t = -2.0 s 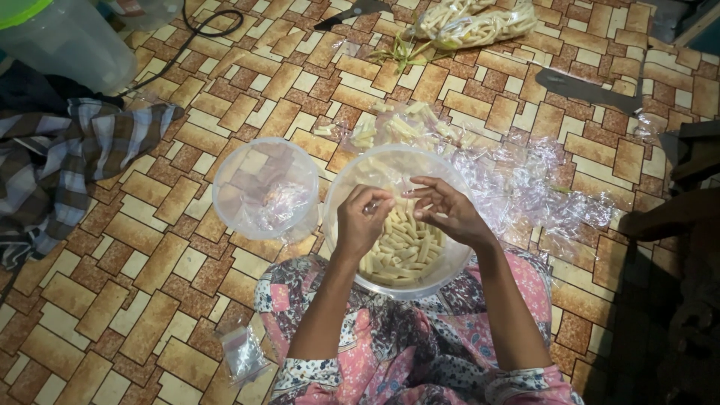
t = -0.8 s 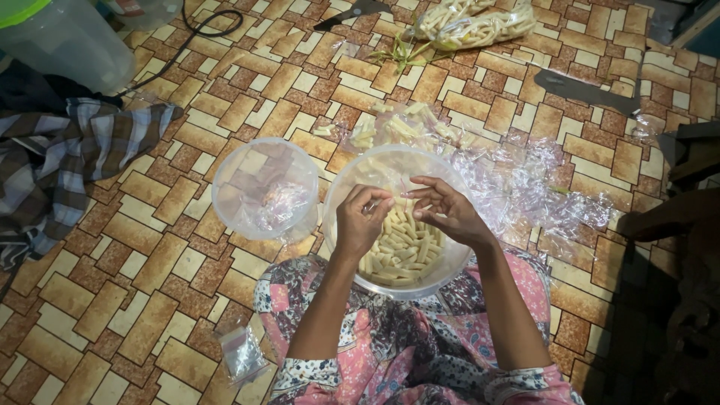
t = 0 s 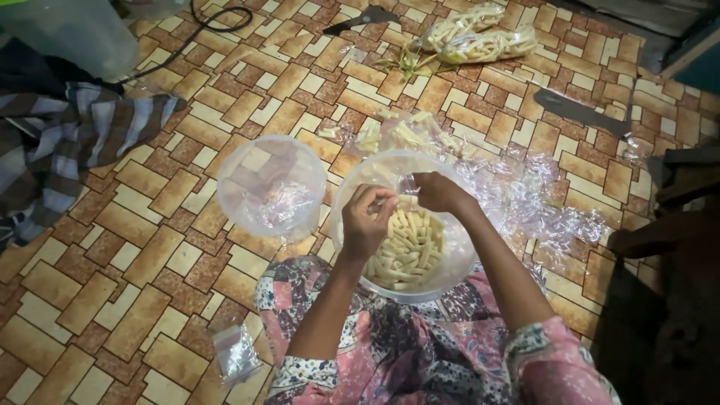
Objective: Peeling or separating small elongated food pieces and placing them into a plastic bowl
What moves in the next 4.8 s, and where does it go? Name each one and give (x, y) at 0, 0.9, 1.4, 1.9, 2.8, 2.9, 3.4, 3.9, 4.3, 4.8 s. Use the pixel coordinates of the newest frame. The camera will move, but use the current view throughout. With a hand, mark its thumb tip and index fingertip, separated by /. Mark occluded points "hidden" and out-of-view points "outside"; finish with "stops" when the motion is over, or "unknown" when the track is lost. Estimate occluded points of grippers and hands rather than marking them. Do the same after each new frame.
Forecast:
pale yellow snack stick: hidden hidden hidden hidden (421, 176) (423, 177) (422, 182) (414, 188) (411, 189) (407, 195)
left hand: (397, 198)/(394, 197) (394, 199)/(392, 196) (394, 199)/(393, 198) (397, 200)/(394, 199) (391, 194)/(387, 191) (390, 194)/(386, 192) (391, 194)/(387, 192) (397, 198)/(389, 186) (397, 198)/(348, 160) (404, 204)/(393, 191)
right hand: (418, 197)/(412, 188) (410, 225)/(413, 204) (405, 219)/(411, 204) (401, 220)/(403, 206) (435, 179)/(433, 167) (439, 181)/(441, 170) (440, 187)/(442, 175) (433, 194)/(433, 183) (427, 196)/(428, 183) (419, 199)/(417, 188)

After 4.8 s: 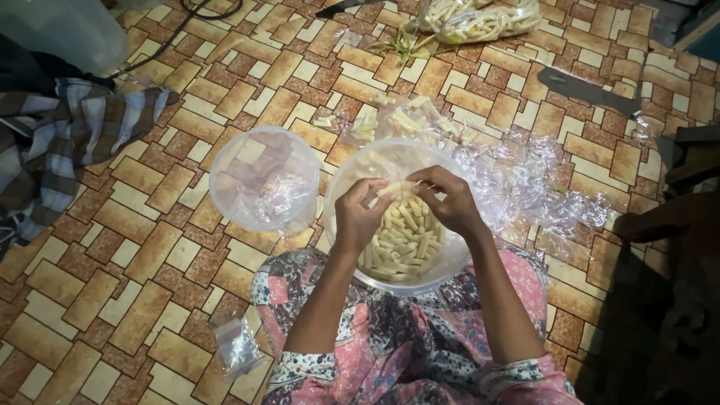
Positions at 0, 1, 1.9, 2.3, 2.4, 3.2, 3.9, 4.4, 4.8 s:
left hand: (398, 195)/(387, 182) (405, 200)/(399, 191) (388, 189)/(387, 180) (389, 188)/(387, 180) (389, 189)/(387, 180) (383, 182)/(384, 180) stops

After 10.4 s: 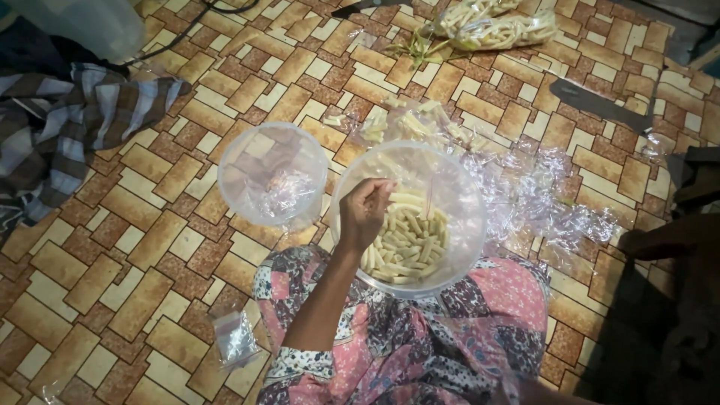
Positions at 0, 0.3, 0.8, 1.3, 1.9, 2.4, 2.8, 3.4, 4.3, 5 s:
left hand: (389, 185)/(393, 187) (389, 190)/(392, 186) (388, 188)/(390, 186) (389, 186)/(391, 187) (388, 187)/(391, 186) (392, 186)/(395, 188) (391, 186)/(395, 187) (390, 185)/(394, 186) (394, 187)/(396, 185) (406, 199)/(399, 190)
right hand: outside (604, 325)/(578, 291) (581, 277)/(559, 258) (512, 269)/(502, 260) (449, 197)/(451, 175) (429, 198)/(429, 188) (434, 193)/(433, 189) (435, 194)/(434, 191) (439, 191)/(438, 189) (442, 189)/(441, 187)

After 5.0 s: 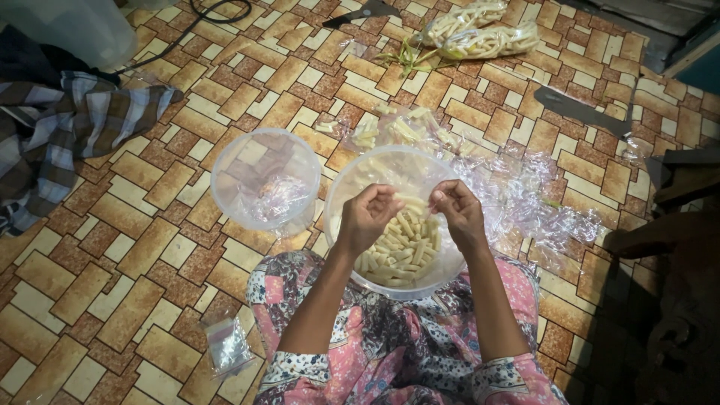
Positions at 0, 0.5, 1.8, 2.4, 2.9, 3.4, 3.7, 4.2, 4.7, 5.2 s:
left hand: (400, 203)/(393, 193) (396, 198)/(391, 191) (389, 193)/(388, 190) (384, 191)/(390, 191) (381, 188)/(388, 190) stops
right hand: (435, 193)/(434, 190) (424, 202)/(425, 196) (429, 199)/(426, 193) (429, 199)/(427, 193) (425, 204)/(424, 194) stops

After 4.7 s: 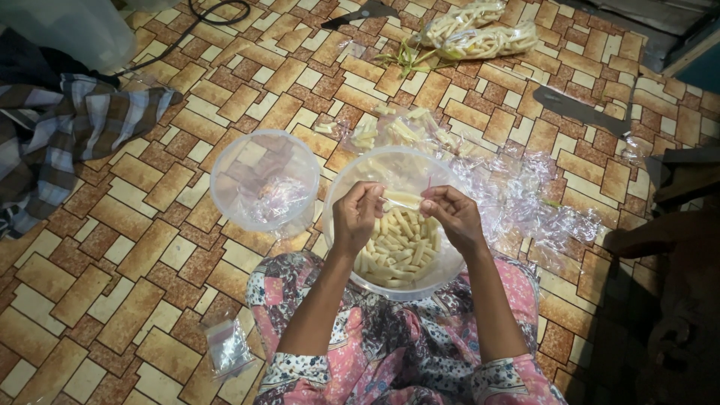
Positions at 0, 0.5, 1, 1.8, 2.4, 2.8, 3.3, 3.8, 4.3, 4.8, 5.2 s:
small clear zip bag: (403, 197) (403, 196) (405, 195) (510, 177) (467, 129) (379, 99) stops
pale yellow snack stick: (402, 197) (402, 196) (404, 196) (500, 182) (461, 126) (376, 96) stops
small clear zip bag: hidden hidden hidden hidden hidden hidden hidden (496, 187) (530, 172) (447, 193) (405, 204)
left hand: (377, 187)/(386, 190) (375, 186)/(384, 189) (372, 186)/(381, 188) (372, 184)/(381, 184) (384, 183)/(391, 185) (389, 184)/(394, 185) (396, 184)/(399, 184) (397, 183)/(401, 183) (393, 184)/(397, 183) (411, 209)/(398, 185) (393, 203)/(392, 199)
right hand: (424, 204)/(424, 195) (424, 204)/(424, 195) (426, 200)/(426, 191) (517, 199)/(522, 195) (489, 137)/(491, 131) (511, 179)/(515, 173) (492, 200)/(499, 188) (491, 190)/(495, 183) (551, 166)/(546, 170) (474, 187)/(472, 185) (422, 205)/(422, 195)

